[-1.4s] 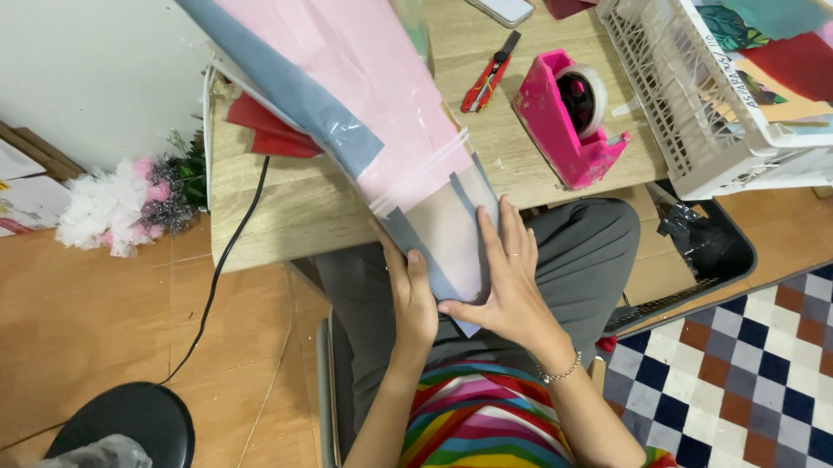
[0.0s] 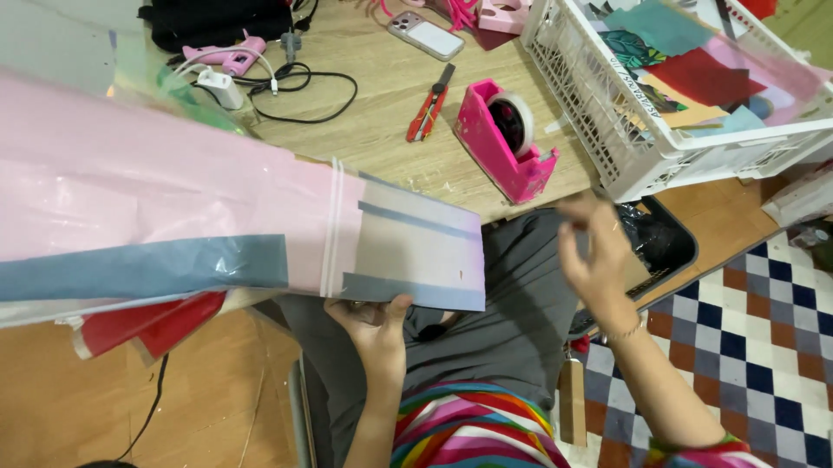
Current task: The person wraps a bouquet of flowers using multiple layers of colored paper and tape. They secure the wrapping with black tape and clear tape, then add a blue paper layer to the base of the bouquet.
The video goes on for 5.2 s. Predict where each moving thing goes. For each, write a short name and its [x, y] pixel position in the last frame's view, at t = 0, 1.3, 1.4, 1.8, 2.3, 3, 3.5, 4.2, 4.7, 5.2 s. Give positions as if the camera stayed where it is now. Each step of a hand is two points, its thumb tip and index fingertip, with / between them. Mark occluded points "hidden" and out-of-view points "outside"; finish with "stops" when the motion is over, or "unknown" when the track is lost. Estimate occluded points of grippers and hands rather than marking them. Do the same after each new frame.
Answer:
paper-wrapped bouquet: [195, 214] [248, 209] [249, 210] [245, 214] [215, 226] [219, 230] [218, 229] [218, 231] [190, 270] [172, 277]
piece of clear tape: hidden [548, 174] [548, 176] [545, 183] [479, 295] [477, 303] [478, 293] [476, 299] [459, 305] [452, 317]
left hand: [404, 294]/[341, 278] [428, 304]/[381, 268] [427, 303]/[380, 266] [424, 304]/[377, 269] [425, 300]/[360, 270] [420, 299]/[354, 270] [419, 299]/[354, 271] [422, 304]/[354, 276] [405, 299]/[328, 286] [396, 295]/[319, 288]
right hand: [571, 221]/[560, 211] [555, 176]/[569, 194] [552, 176]/[565, 193] [555, 187]/[564, 195] [479, 326]/[480, 324] [479, 325]/[486, 326] [474, 317]/[482, 320] [462, 317]/[486, 318] [464, 305]/[459, 302] [463, 324]/[463, 319]

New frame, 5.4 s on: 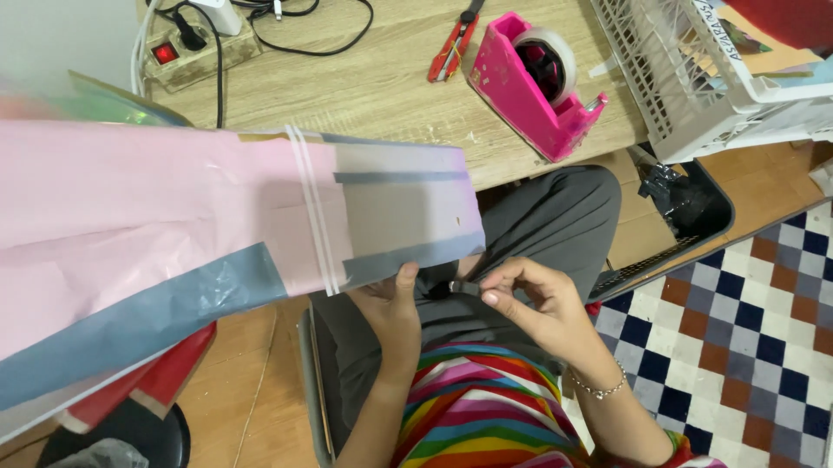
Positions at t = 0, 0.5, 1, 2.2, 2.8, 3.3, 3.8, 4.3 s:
paper-wrapped bouquet: [180, 224] [211, 200] [227, 202] [225, 195] [226, 206] [226, 222] [229, 216] [207, 240]
piece of clear tape: [469, 287] [455, 282] [458, 277] [452, 280] [449, 275] [455, 274] hidden hidden
left hand: [421, 260]/[337, 245] [441, 271]/[376, 239] [460, 277]/[397, 242] [449, 268]/[391, 234] [443, 265]/[389, 233] [449, 276]/[384, 247] [447, 278]/[387, 247] [431, 273]/[378, 245]
right hand: [484, 296]/[481, 285] [464, 288]/[463, 265] [458, 286]/[472, 268] [456, 288]/[460, 288] [455, 275]/[461, 285] [465, 272]/[481, 268] [479, 275]/[504, 272] [476, 275]/[478, 273]

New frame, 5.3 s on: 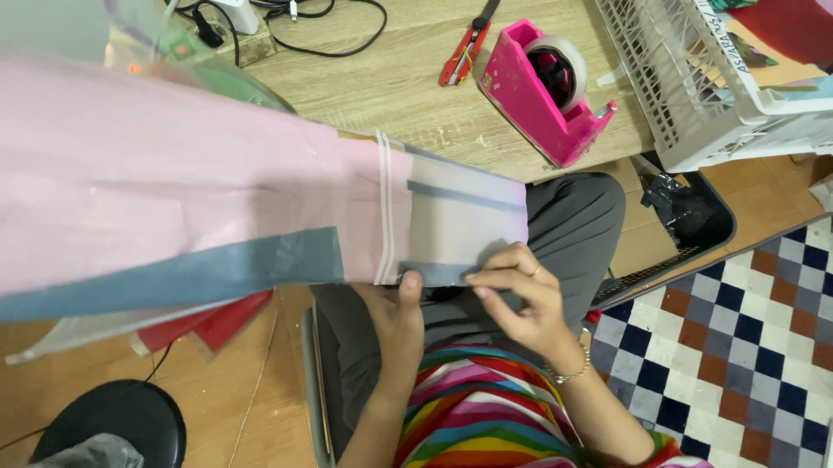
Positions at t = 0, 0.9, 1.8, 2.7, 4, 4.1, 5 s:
paper-wrapped bouquet: [241, 195] [347, 142] [355, 142] [294, 208] [308, 216] [308, 215] [310, 135]
piece of clear tape: hidden [600, 117] [598, 137] [530, 237] [473, 279] [469, 278] hidden
left hand: [421, 271]/[350, 241] [414, 276]/[388, 229] [427, 270]/[395, 222] [448, 282]/[392, 240] [474, 294]/[415, 249] [463, 282]/[412, 243] [430, 313]/[400, 249]
right hand: [476, 285]/[467, 280] [622, 116]/[631, 120] [603, 139]/[614, 149] [542, 248]/[537, 242] [468, 280]/[489, 297] [468, 283]/[488, 299] [457, 336]/[490, 236]

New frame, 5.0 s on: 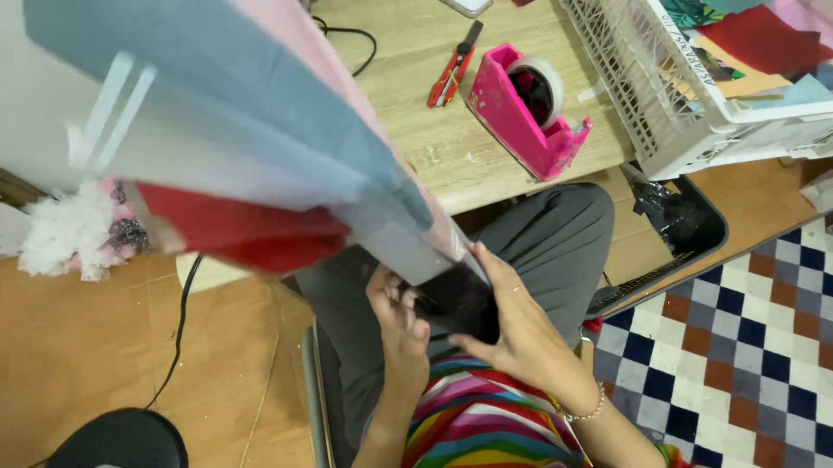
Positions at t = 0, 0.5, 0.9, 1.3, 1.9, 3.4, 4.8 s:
paper-wrapped bouquet: [306, 156] [346, 107] outside stops
bunch of floral, red and teal paper sheets: [731, 39] [731, 39] [731, 39] [731, 39] outside outside outside
left hand: [422, 319]/[393, 260] [461, 270]/[472, 248] [677, 82]/[689, 88] [751, 40]/[750, 37] [776, 2]/[769, 0] outside outside
right hand: [451, 343]/[479, 245] [447, 169]/[439, 139] [623, 124]/[573, 124] outside [786, 34]/[781, 31] outside outside

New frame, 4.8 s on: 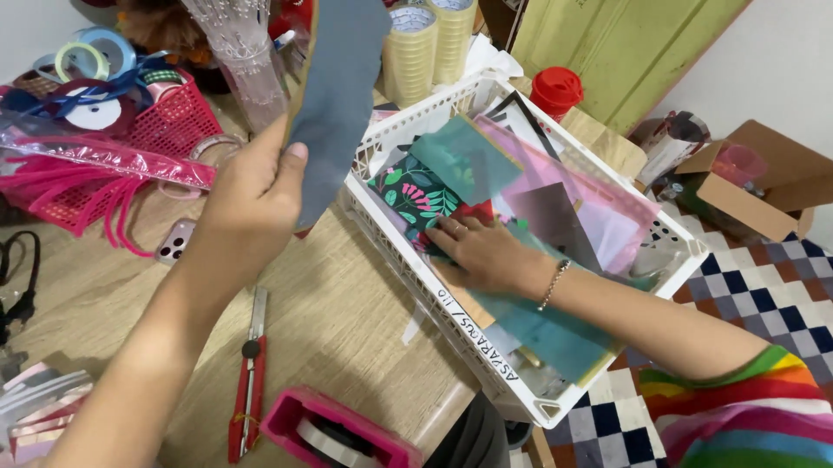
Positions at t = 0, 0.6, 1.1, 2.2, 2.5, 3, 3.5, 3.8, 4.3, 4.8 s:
blue gold-edged paper sheet: [336, 91] [376, 98] [352, 100] [221, 267] outside outside outside outside outside outside
lilac gold-edged paper sheet: [414, 194] [414, 194] [414, 194] [420, 290] outside outside outside outside outside [376, 457]
bunch of floral, red and teal paper sheets: [462, 214] [502, 209] [566, 180] [547, 242] outside stops
left hand: [300, 145]/[323, 92] [304, 155]/[335, 109] [285, 151]/[322, 108] [155, 314]/[180, 263] outside outside outside outside outside outside
right hand: [428, 262]/[426, 229] [481, 265]/[439, 249] [480, 256]/[500, 216] [469, 290]/[469, 279] [514, 284]/[547, 306] [413, 400]/[415, 396] [439, 421]/[413, 404] [443, 448]/[402, 414] outside/[414, 430] outside/[373, 401]

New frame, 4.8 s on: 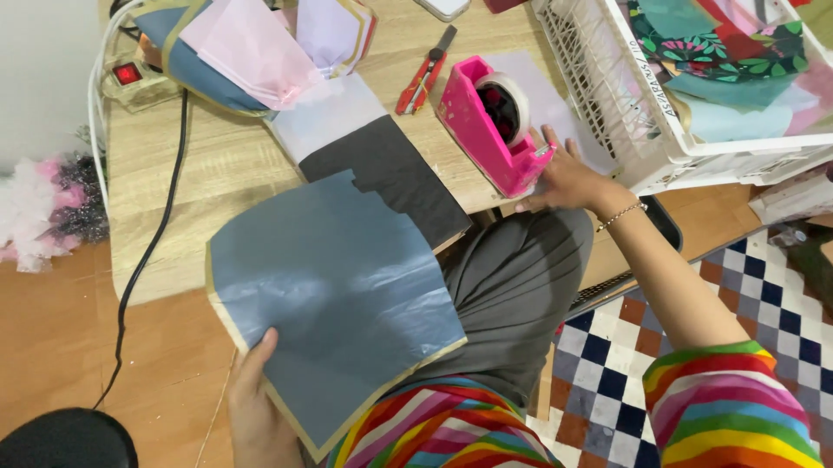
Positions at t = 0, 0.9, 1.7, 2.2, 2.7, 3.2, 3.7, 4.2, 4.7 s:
blue gold-edged paper sheet: [336, 299] [429, 290] [465, 329] [461, 350] [464, 319] [454, 333] [458, 342] [454, 341] [454, 331]
lilac gold-edged paper sheet: [547, 110] [546, 139] stops
left hand: [271, 332]/[278, 303] [374, 330]/[382, 290] [370, 396]/[420, 383] [422, 346]/[446, 318] [417, 323]/[417, 286] [421, 320]/[413, 347] [426, 327]/[419, 351] [437, 310]/[440, 322] [430, 309]/[426, 340]
right hand: [517, 213]/[515, 136] [496, 285]/[502, 244] [477, 344]/[508, 256] [507, 368]/[472, 276] [475, 340]/[465, 299] [472, 335]/[460, 312] [506, 313]/[489, 284] [495, 307]/[483, 286] [510, 293]/[508, 297]

